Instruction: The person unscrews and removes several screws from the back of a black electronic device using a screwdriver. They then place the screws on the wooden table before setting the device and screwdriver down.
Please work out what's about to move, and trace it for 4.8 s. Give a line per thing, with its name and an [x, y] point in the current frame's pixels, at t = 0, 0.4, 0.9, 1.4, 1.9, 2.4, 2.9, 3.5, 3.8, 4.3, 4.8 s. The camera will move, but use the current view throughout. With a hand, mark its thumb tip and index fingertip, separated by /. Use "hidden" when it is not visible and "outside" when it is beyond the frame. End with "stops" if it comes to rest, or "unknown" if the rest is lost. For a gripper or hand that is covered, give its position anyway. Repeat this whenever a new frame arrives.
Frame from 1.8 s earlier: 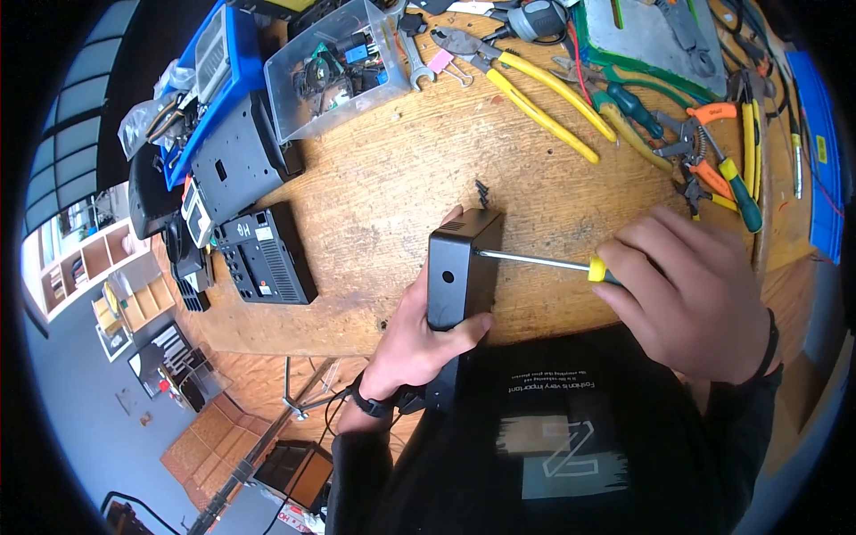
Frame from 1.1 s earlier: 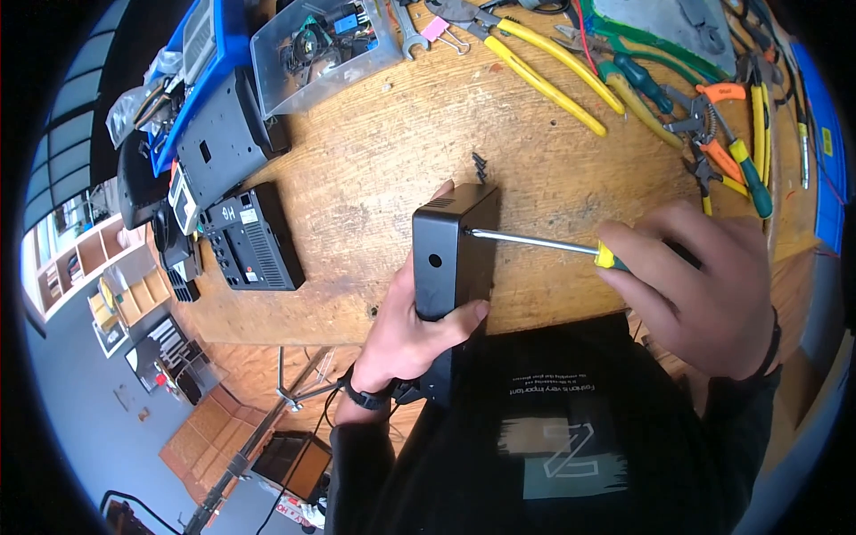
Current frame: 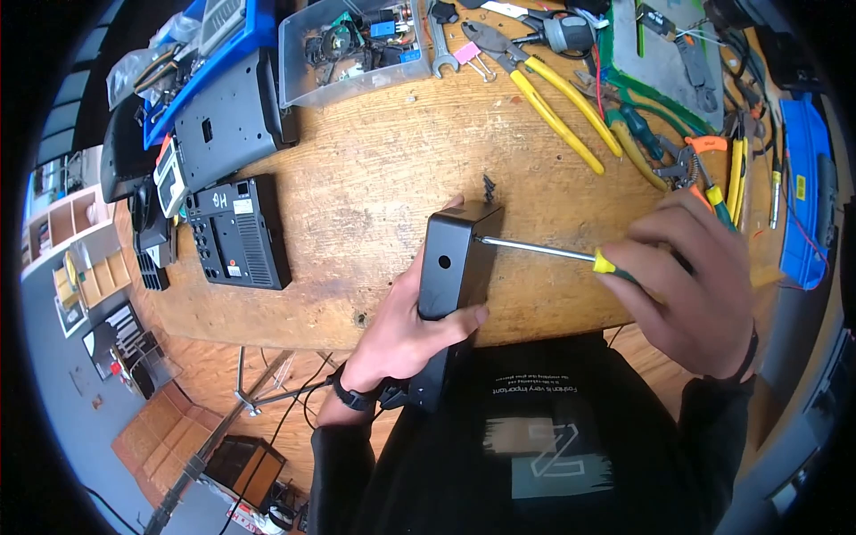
black rectangular electronic device: [455, 286] [452, 286] [450, 286] [452, 285] [450, 291] [457, 295] [463, 299] [428, 285] [393, 248] [377, 229] [375, 216]
green and yellow screwdriver: [603, 261] [597, 265] [594, 262] [578, 238] [518, 232] [515, 259] [530, 248] [520, 161] [508, 163] [513, 165] [517, 161]
small black screw: [477, 238] [474, 238] [468, 236] hidden hidden hidden [499, 254] [505, 179] hidden hidden hidden
left hand: [476, 313]/[474, 271] [477, 315]/[456, 233] [471, 311]/[468, 265] [474, 311]/[474, 266] [479, 322]/[459, 229] [483, 329]/[456, 219] [483, 329]/[454, 211] [442, 300]/[443, 257] [360, 224]/[414, 199] [303, 199]/[405, 166] [273, 180]/[395, 154]
right hand: [614, 283]/[618, 248] [608, 284]/[615, 248] [607, 286]/[611, 248] [568, 250]/[582, 226] [475, 255]/[488, 230] [491, 268]/[498, 246] [494, 269]/[507, 247] [515, 187]/[527, 179] [506, 184]/[521, 170] stops

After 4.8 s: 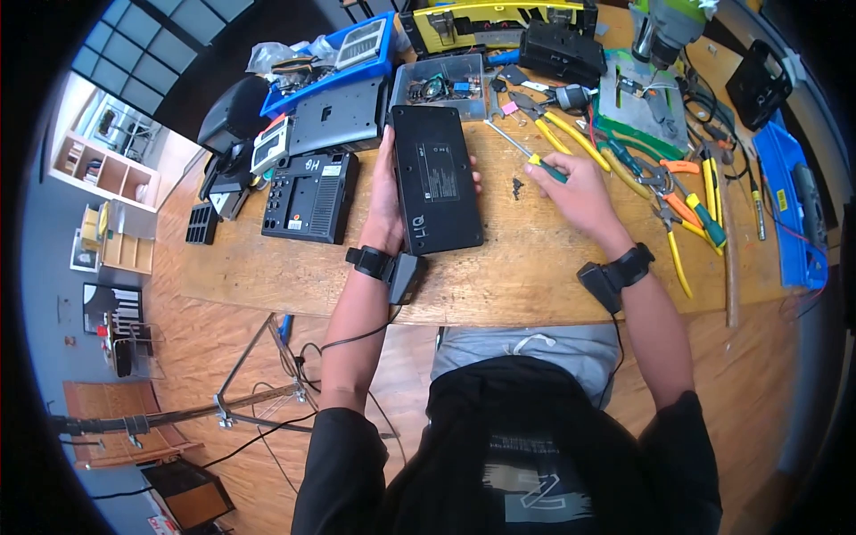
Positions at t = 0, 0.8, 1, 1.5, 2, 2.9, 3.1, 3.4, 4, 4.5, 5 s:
green and yellow screwdriver: [535, 159] [530, 161] [532, 159] [536, 159] [534, 160] [534, 165] [529, 177] [522, 181] stops
left hand: [384, 127]/[460, 140] [395, 125]/[467, 143] [400, 124]/[469, 144] [404, 125]/[470, 145] [406, 125]/[469, 145] [407, 118]/[471, 135] [398, 126]/[468, 139] [395, 127]/[462, 137] [396, 127]/[462, 137] [395, 131]/[462, 140] [391, 133]/[463, 144]
right hand: [525, 169]/[536, 178] [523, 168]/[532, 180] [524, 168]/[534, 184] [527, 166]/[534, 184] [526, 169]/[533, 185] [527, 186]/[537, 184] [520, 196]/[534, 193] [513, 199]/[531, 192] [517, 197]/[529, 192] [524, 199]/[535, 195] [524, 200]/[533, 194]

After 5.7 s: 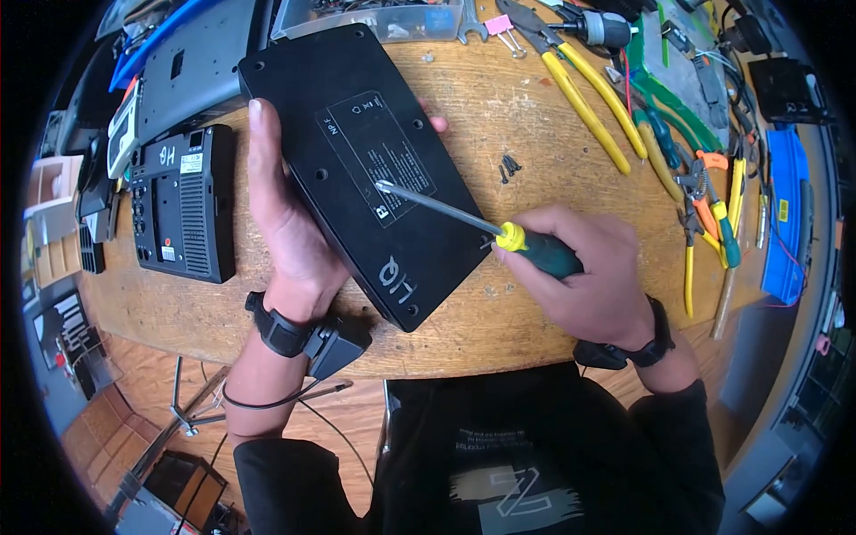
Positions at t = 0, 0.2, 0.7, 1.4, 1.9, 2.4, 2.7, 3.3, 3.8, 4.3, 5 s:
green and yellow screwdriver: [510, 237] [503, 245] [514, 234] [599, 206] [602, 227] [599, 236] [602, 230] [604, 231] [604, 232] [602, 232] [590, 243]
left hand: [243, 108]/[386, 79] [260, 102]/[387, 82] [266, 107]/[391, 85] [259, 104]/[395, 88] [256, 106]/[386, 97] [255, 109]/[392, 94] [256, 109]/[393, 97] [256, 107]/[389, 95] [258, 105]/[386, 89] [262, 103]/[390, 88] [265, 102]/[397, 92]
right hand: [502, 253]/[516, 237] [512, 258]/[513, 238] [514, 258]/[509, 223] [653, 223]/[679, 161] [654, 246]/[682, 181] [648, 249]/[678, 186] [651, 242]/[681, 181] [655, 247]/[678, 182] [656, 249]/[679, 188] [655, 252]/[675, 185] [651, 268]/[655, 232]

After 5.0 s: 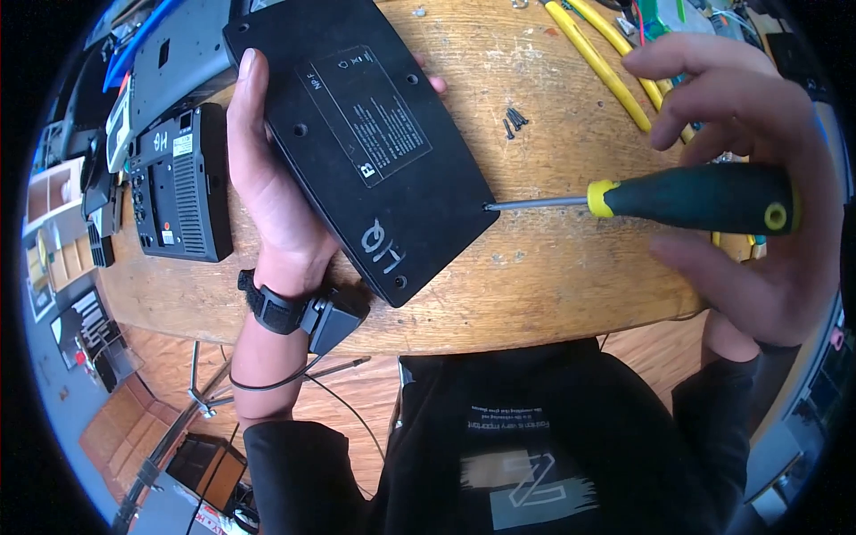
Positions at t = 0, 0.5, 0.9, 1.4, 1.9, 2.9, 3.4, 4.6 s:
black rectangular electronic device: [361, 139] [360, 133] [359, 140] [359, 141] [367, 153] [371, 154] [358, 143] [364, 138]
green and yellow screwdriver: [607, 199] [611, 199] [606, 202] [602, 221] [603, 224] [600, 217] [598, 208] [563, 60]
left hand: [234, 70]/[383, 47] [231, 71]/[391, 46] [231, 74]/[389, 49] [234, 71]/[381, 45] [235, 72]/[375, 47] [227, 88]/[298, 60] [235, 74]/[390, 45] [247, 60]/[381, 35]
right hand: [681, 234]/[688, 184] [674, 236]/[684, 160] [651, 189]/[655, 133] [662, 253]/[682, 193] [670, 253]/[681, 158] [657, 255]/[674, 173] [662, 232]/[682, 148] [551, 128]/[585, 119]

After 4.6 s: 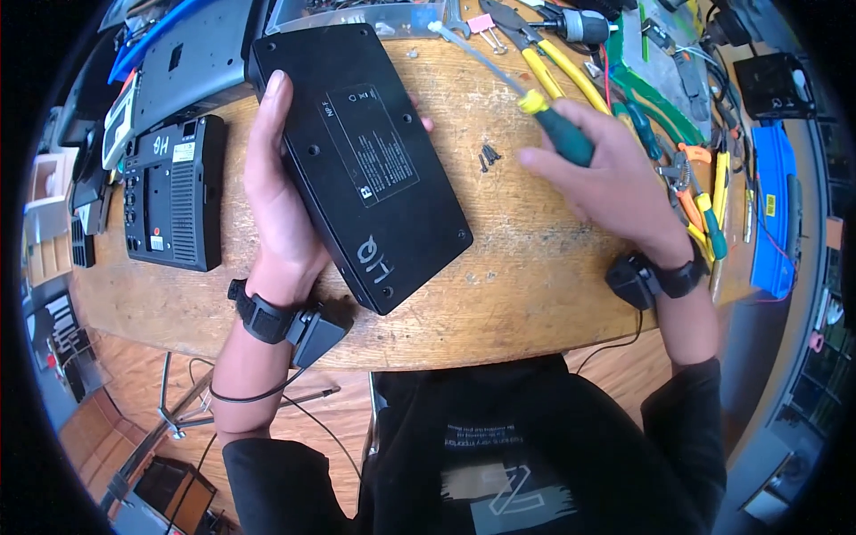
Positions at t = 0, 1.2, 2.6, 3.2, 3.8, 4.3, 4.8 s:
green and yellow screwdriver: [534, 103] [499, 92] [496, 55] [588, 119] [538, 90] [528, 98] [524, 89]
small black screw: [463, 234] [475, 245] [472, 253] [462, 259] stops
small black screw: [483, 163] [484, 137] [425, 131] [428, 132] [419, 117] [421, 114] [423, 125]
left hand: [271, 79]/[383, 73] [276, 86]/[387, 80] [291, 83]/[393, 82] [281, 75]/[411, 84] [282, 75]/[405, 85] [300, 77]/[404, 81] [283, 78]/[399, 89]
right hand: [521, 161]/[551, 154] [496, 143]/[505, 138] [499, 107]/[504, 67] [661, 139]/[662, 84] [620, 111]/[620, 45] [608, 95]/[601, 44] [587, 82]/[582, 41]

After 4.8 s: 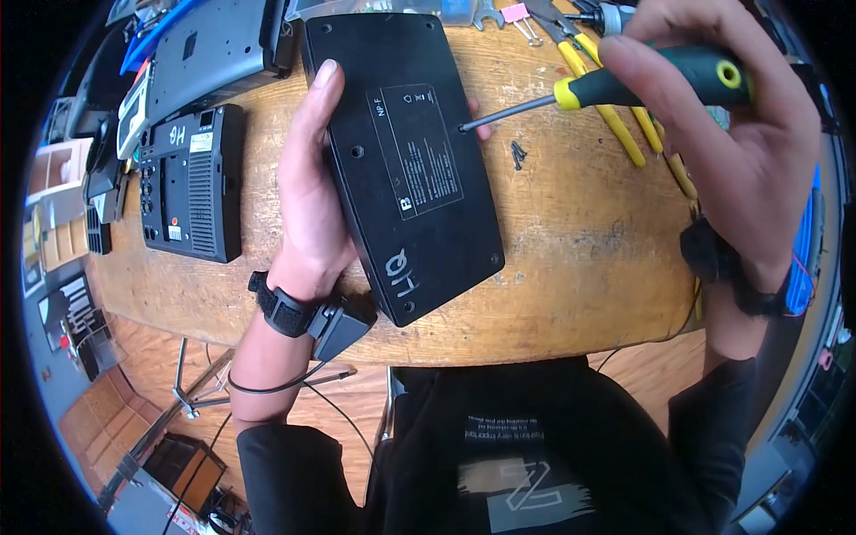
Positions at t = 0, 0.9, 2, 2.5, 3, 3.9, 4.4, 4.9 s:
black rectangular electronic device: [405, 163] [408, 171] [409, 168] [407, 167] [405, 168] [405, 178] [428, 195] [434, 193]
green and yellow screwdriver: [571, 94] [567, 80] [571, 101] [602, 72] [563, 79] [571, 81] [539, 10] [503, 22]
small black screw: [495, 259] [497, 258] [499, 256] [495, 261] [496, 259] [490, 283] [504, 309] [509, 306]
small black screw: [463, 128] [461, 134] [462, 139] [461, 131] [460, 128] [471, 152] [496, 183] [504, 183]
small black screw: hidden hidden hidden hidden [520, 156] [549, 124] [516, 69] [492, 59]
left hand: [305, 69]/[431, 81] [299, 72]/[431, 83] [311, 70]/[433, 79] [308, 68]/[435, 76] [306, 72]/[437, 79] [281, 89]/[450, 96] [304, 104]/[461, 116] [368, 102]/[472, 112]
right hand: [638, 93]/[636, 48] [643, 103]/[647, 70] [629, 110]/[638, 97] [667, 30]/[669, 35] [563, 124]/[574, 129] [553, 134]/[561, 135] [530, 77]/[542, 80] [508, 65]/[520, 49]

